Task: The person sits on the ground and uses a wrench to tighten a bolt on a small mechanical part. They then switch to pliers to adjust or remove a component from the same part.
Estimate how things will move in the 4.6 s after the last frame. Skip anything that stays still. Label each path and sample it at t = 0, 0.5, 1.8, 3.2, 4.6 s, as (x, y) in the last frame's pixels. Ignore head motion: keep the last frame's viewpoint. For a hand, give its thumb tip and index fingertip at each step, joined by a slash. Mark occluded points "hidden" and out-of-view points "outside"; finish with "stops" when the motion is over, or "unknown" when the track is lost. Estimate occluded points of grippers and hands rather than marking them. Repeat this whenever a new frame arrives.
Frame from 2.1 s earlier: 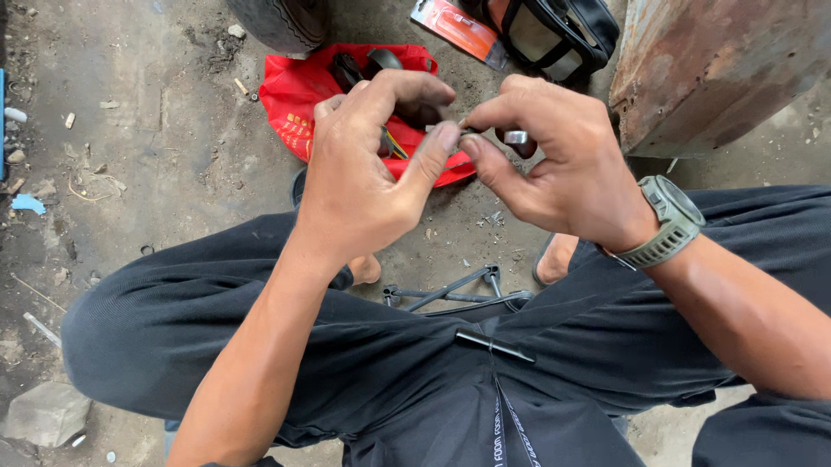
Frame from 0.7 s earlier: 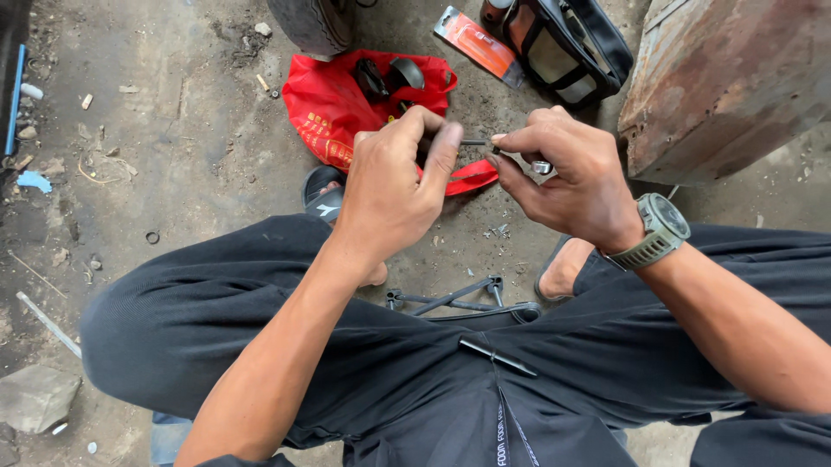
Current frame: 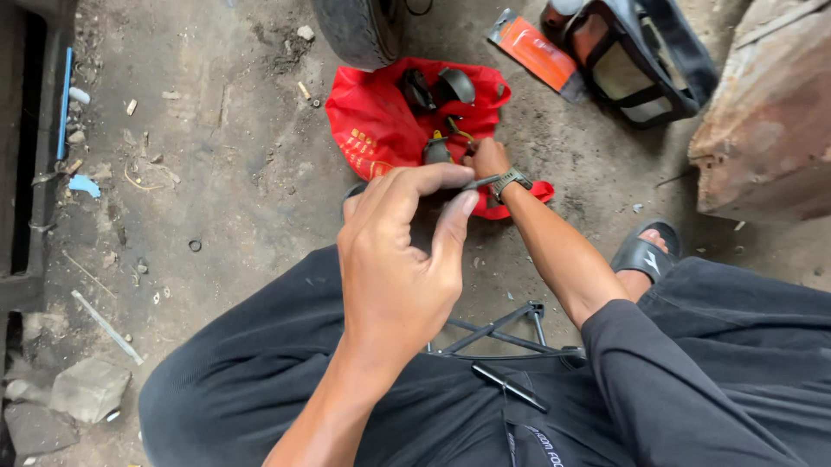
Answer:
yellow-handled wire brush: (461, 132) (544, 86) (769, 157) (761, 160) (754, 157)
long dark metal bolt: (478, 183) (532, 157) (572, 175) (565, 181) (560, 178)
small silver wrench: (471, 148) (519, 144) stops
left hand: (469, 197)/(468, 181) (517, 171)/(519, 153) (576, 191)/(568, 174) (560, 196)/(555, 188) (555, 196)/(549, 186)
right hand: (470, 160)/(472, 159) (504, 134)/(511, 127) (634, 191)/(641, 175) (639, 195)/(645, 202) (631, 184)/(641, 189)

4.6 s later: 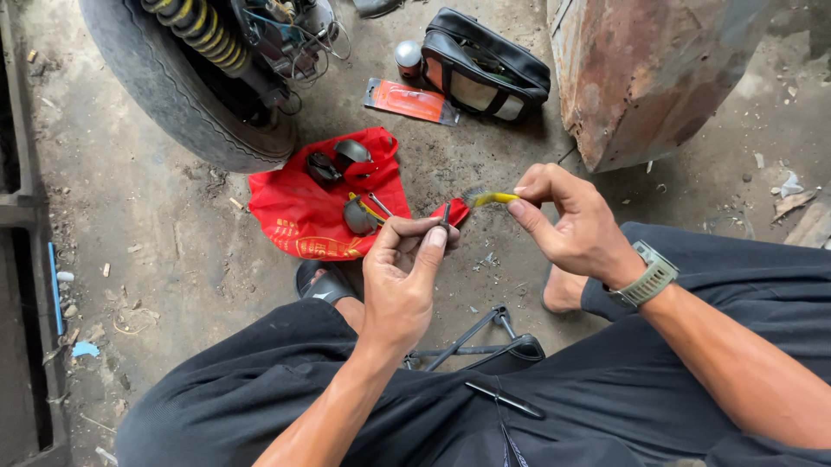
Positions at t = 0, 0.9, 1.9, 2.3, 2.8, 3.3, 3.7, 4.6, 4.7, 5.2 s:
yellow-handled wire brush: (504, 198) (490, 223) (489, 229) (489, 224) (491, 225) (493, 218) (494, 218) (487, 226) (494, 215) (493, 225)
right hand: (514, 202)/(525, 203) (496, 223)/(507, 228) (495, 229)/(506, 232) (495, 225)/(505, 226) (497, 225)/(508, 228) (503, 219)/(514, 222) (501, 221)/(514, 221) (495, 225)/(507, 225) (502, 216)/(513, 219) (499, 225)/(515, 227)

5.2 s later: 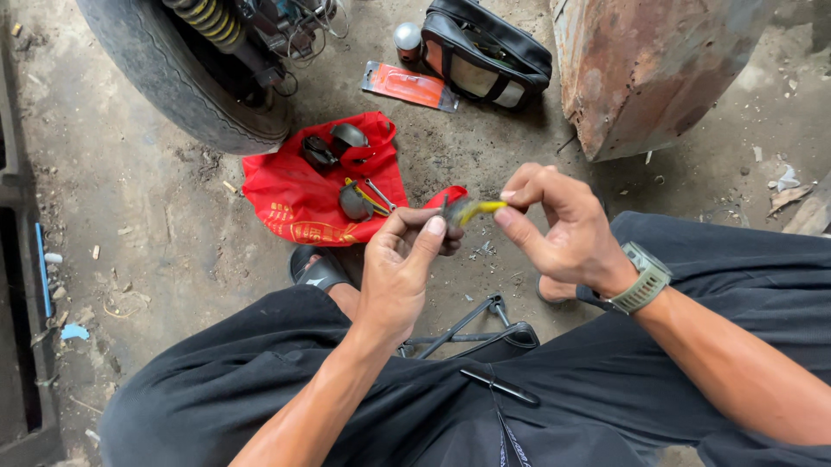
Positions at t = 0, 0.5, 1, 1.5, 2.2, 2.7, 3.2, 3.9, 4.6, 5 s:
left hand: (439, 223)/(443, 214) (440, 226)/(444, 219) (435, 225)/(443, 217) (438, 226)/(448, 218) (439, 229)/(453, 226) stops

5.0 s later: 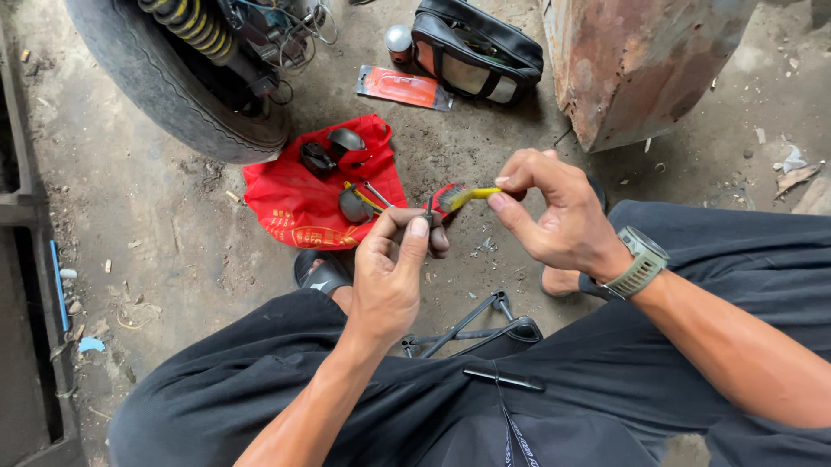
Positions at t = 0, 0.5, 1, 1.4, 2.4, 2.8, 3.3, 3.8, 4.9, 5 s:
yellow-handled wire brush: (488, 192) (478, 213) (483, 201) (490, 191) (492, 184) (491, 186) (480, 206) (485, 192) (494, 184) (498, 174)
right hand: (496, 192)/(510, 200) (484, 213)/(497, 218) (489, 202)/(504, 206) (496, 195)/(511, 201) (499, 184)/(513, 191) (498, 186)/(513, 196) (484, 205)/(499, 215) (491, 192)/(508, 199) (499, 187)/(509, 188) (511, 179)/(515, 176)

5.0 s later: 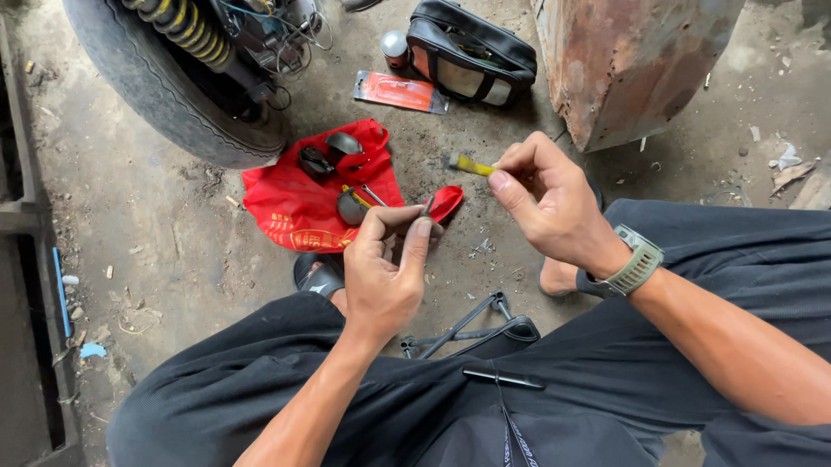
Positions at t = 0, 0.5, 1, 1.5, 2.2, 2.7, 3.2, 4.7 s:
yellow-handled wire brush: (488, 171) (496, 201) (490, 202) (495, 207) (499, 213) (504, 206) (494, 225) (501, 215)
long dark metal bolt: (427, 209) (451, 221) (454, 236) (462, 237) (466, 232) (461, 227) (462, 244) (474, 241)
left hand: (428, 224)/(427, 212) (453, 227)/(450, 210) (446, 230)/(450, 210) (435, 218)/(438, 212) (459, 233)/(457, 229) (425, 220)/(435, 195) (462, 240)/(461, 238) (468, 239)/(468, 234)
right hand: (500, 176)/(505, 173) (468, 226)/(464, 223) (475, 218)/(462, 218) (466, 226)/(469, 235) (475, 227)/(494, 238) (483, 216)/(505, 231) (478, 227)/(482, 241) (477, 219)/(490, 248)

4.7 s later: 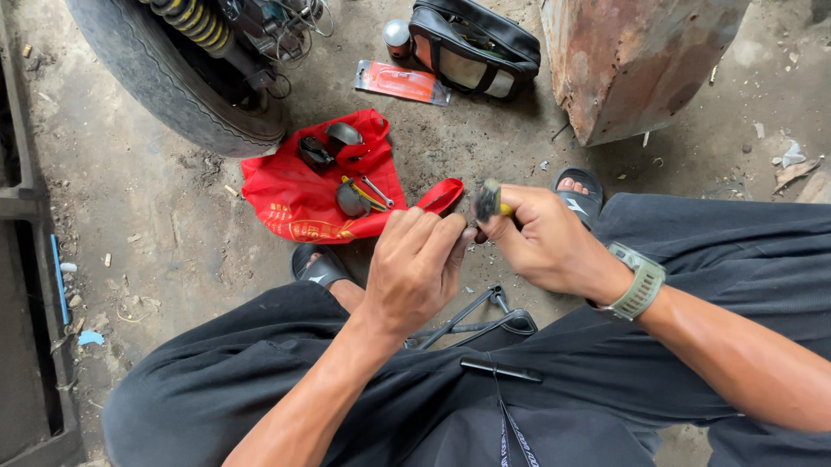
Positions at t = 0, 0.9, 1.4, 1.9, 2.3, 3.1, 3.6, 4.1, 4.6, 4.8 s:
yellow-handled wire brush: (500, 206) (494, 207) (475, 197) (477, 185) (489, 170) (472, 200) (487, 172) (474, 192) (477, 186) (481, 181)
long dark metal bolt: (473, 232) (463, 225) (434, 212) (432, 207) stops
left hand: (466, 230)/(466, 225) (456, 229)/(465, 232) (436, 216)/(440, 210) (425, 215)/(427, 214) (427, 214)/(430, 215) (431, 215)/(439, 214) stops
right hand: (476, 210)/(489, 240) (470, 208)/(464, 216) (484, 204)/(481, 191) (478, 191)/(491, 195) (499, 173)/(509, 181) (478, 200)/(492, 213) (493, 173)/(509, 185) (476, 193)/(490, 205) (481, 189)/(495, 201) (483, 184)/(497, 194)

